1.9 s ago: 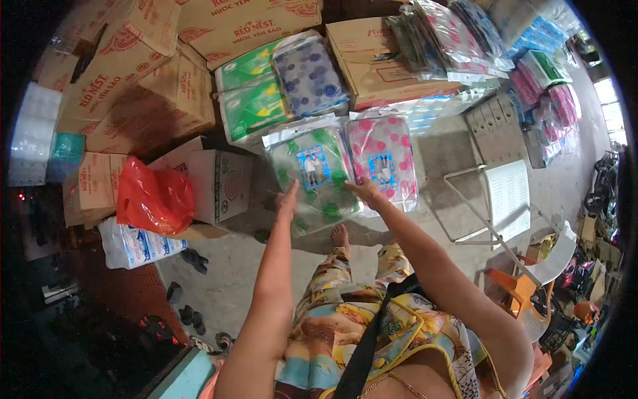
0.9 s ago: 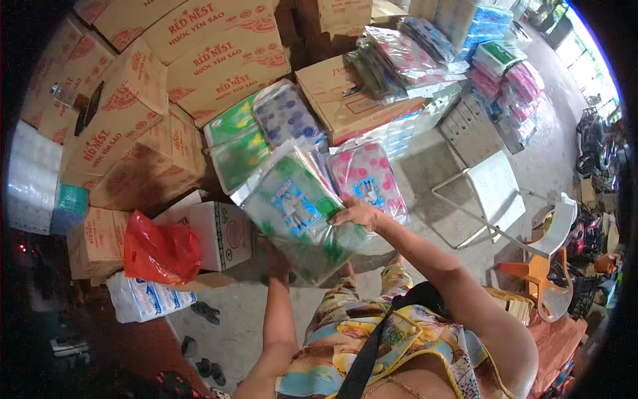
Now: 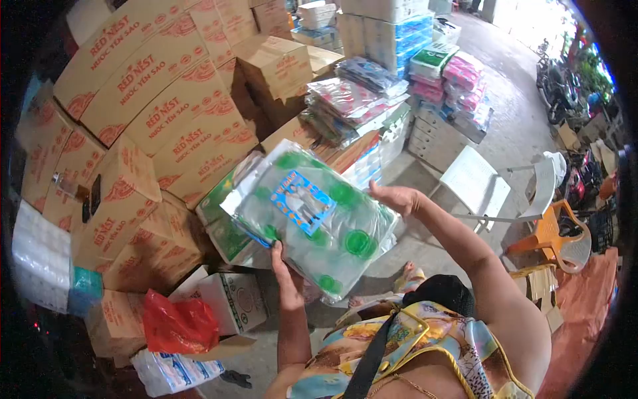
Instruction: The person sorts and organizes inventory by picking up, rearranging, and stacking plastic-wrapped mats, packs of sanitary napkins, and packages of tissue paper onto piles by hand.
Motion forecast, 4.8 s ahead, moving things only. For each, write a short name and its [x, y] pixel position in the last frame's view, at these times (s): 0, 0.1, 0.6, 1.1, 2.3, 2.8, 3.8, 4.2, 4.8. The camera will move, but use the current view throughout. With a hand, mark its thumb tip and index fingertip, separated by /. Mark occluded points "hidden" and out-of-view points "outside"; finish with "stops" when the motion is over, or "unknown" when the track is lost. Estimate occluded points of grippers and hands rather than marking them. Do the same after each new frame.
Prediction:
green polka-dot plastic-wrapped packs: [312, 216] [320, 209] [364, 142] [349, 83] [347, 88] stops
pink polka-dot plastic-wrapped pack: [344, 222] [344, 222] [344, 222] [344, 222] [346, 215] [343, 221] [307, 221] [296, 249] [298, 245]
pink polka-dot plastic-wrapped pack: hidden hidden [296, 245] [296, 245] [296, 245] [296, 245] [287, 266] hidden hidden
left hand: [276, 244]/[289, 233] [282, 234]/[294, 224] [341, 150]/[344, 149] [332, 81]/[334, 87] [333, 241]/[328, 245] [346, 246]/[334, 249] [283, 277]/[278, 281] [269, 271]/[281, 273] [285, 264]/[287, 266]
right hand: [371, 183]/[351, 202] [387, 178]/[366, 201] [406, 134]/[397, 136] [379, 74]/[374, 79] [361, 202]/[368, 201] [359, 221]/[364, 222] [336, 210]/[333, 213] [315, 245]/[315, 246] [313, 247]/[313, 249]

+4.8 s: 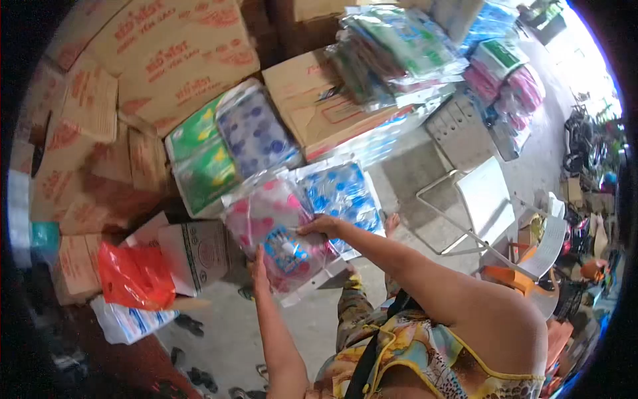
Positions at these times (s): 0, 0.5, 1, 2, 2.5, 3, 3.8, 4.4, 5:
pink polka-dot plastic-wrapped pack: [281, 234] [292, 242] [408, 181] [520, 147] [527, 131] [483, 45] [437, 22] stops
left hand: [260, 246]/[261, 243] [248, 263]/[264, 245] [337, 203]/[365, 192] [508, 134]/[506, 139] [522, 128]/[505, 125] [475, 46]/[471, 51] [436, 19]/[410, 14] [441, 17]/[431, 4] [453, 147]/[445, 138]
right hand: [299, 232]/[298, 231] [317, 232]/[310, 227] [438, 178]/[426, 164] [528, 154]/[518, 149] [542, 141]/[534, 134] [507, 46]/[500, 43] [452, 26]/[452, 13] [451, 25]/[454, 16] [459, 127]/[456, 121]

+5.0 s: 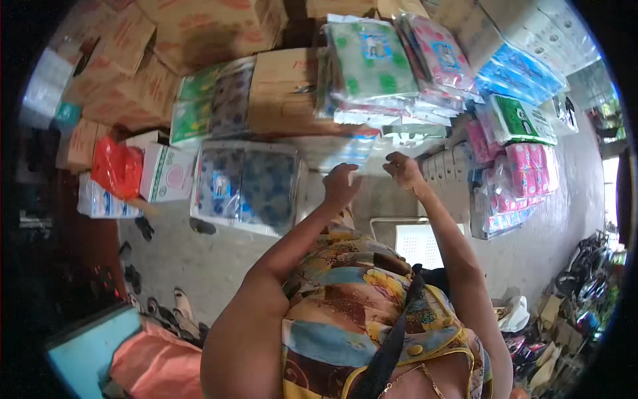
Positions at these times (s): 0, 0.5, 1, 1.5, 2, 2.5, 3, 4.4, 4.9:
blue polka-dot plastic-wrapped pack: [267, 187] [267, 187] [256, 189] [254, 185] [243, 190] [204, 178] [217, 181] [324, 220] [391, 252]
navy polka-dot pack with blue label: [218, 182] [218, 182] [218, 182] [218, 182] [218, 182] [205, 182] hidden hidden hidden
left hand: [361, 180]/[357, 167] [277, 215]/[269, 218] [259, 216]/[253, 211] [260, 216]/[251, 201] [234, 203]/[234, 200] [184, 183]/[192, 188] [214, 193]/[212, 195] [287, 219]/[302, 210] [352, 245]/[366, 232]
right hand: [385, 164]/[388, 158] [343, 203]/[347, 196] [299, 217]/[309, 214] [275, 212]/[288, 213] [271, 222]/[272, 217] [227, 202]/[236, 195] [227, 206]/[239, 205] [393, 271]/[368, 251] [416, 308]/[421, 282]

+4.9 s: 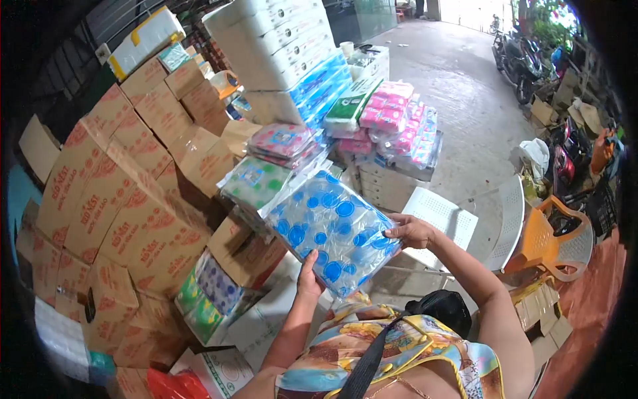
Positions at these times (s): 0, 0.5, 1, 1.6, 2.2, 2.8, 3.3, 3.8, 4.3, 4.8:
blue polka-dot plastic-wrapped pack: [332, 229] [306, 229] [250, 178] stops
left hand: [315, 250]/[322, 242] [298, 250]/[302, 243] [239, 185]/[244, 185] [247, 181]/[236, 193] [291, 300]/[291, 304] [308, 375]/[313, 377] outside outside [247, 392]/[251, 394] [235, 338]/[235, 337]
right hand: [387, 231]/[379, 223] [355, 221]/[347, 217] [284, 161]/[279, 160] [288, 172]/[296, 169] [319, 208]/[318, 211] [307, 291]/[307, 292] [268, 390]/[270, 389] [247, 393]/[252, 394] [226, 371]/[231, 372] [246, 350]/[250, 349]

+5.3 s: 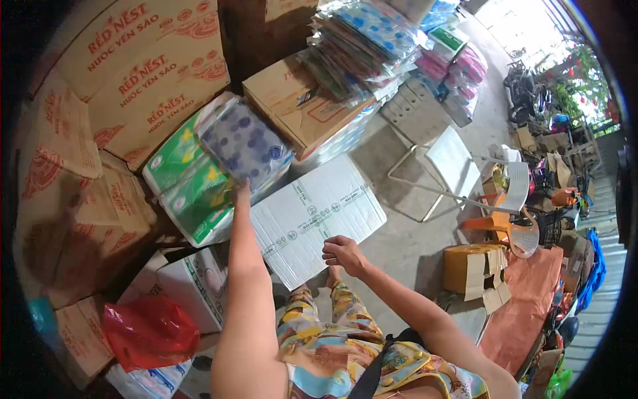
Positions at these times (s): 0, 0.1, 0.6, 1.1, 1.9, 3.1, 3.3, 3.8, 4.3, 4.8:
navy polka-dot plastic-wrapped pack: [243, 145] [244, 143] [243, 141] [271, 221] [369, 226] [477, 173] [470, 147] [449, 106] [423, 20] [397, 26]
left hand: [249, 177]/[240, 183] [247, 175]/[241, 182] [247, 168]/[245, 166] [260, 255]/[266, 253] [305, 245]/[330, 234] [473, 182]/[471, 179] [467, 153]/[465, 149] [461, 119]/[452, 110] [443, 23]/[436, 18] [434, 46]/[427, 44]
right hand: [326, 245]/[325, 244] [327, 248]/[327, 248] [316, 249]/[315, 250] [337, 197]/[304, 212] [422, 237]/[411, 222] [506, 196]/[495, 187] [503, 165]/[492, 156] [485, 116]/[477, 111] [460, 37]/[453, 33] [445, 49]/[439, 49]

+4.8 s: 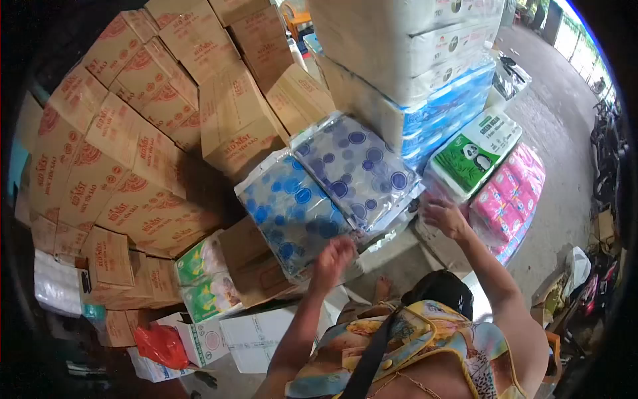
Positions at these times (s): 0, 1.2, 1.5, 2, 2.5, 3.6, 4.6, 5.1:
left hand: [349, 252]/[349, 240] [351, 334]/[348, 333] [355, 289]/[352, 285] [390, 255]/[390, 252] [425, 271]/[422, 264] [487, 233]/[480, 222] [488, 232]/[486, 223] [488, 233]/[485, 225]
right hand: [431, 208]/[427, 202] [456, 297]/[453, 298] [461, 256]/[456, 257] [434, 244]/[430, 244] [491, 274]/[482, 269] [532, 215]/[530, 214] [528, 217]/[526, 209] [528, 217]/[526, 210]

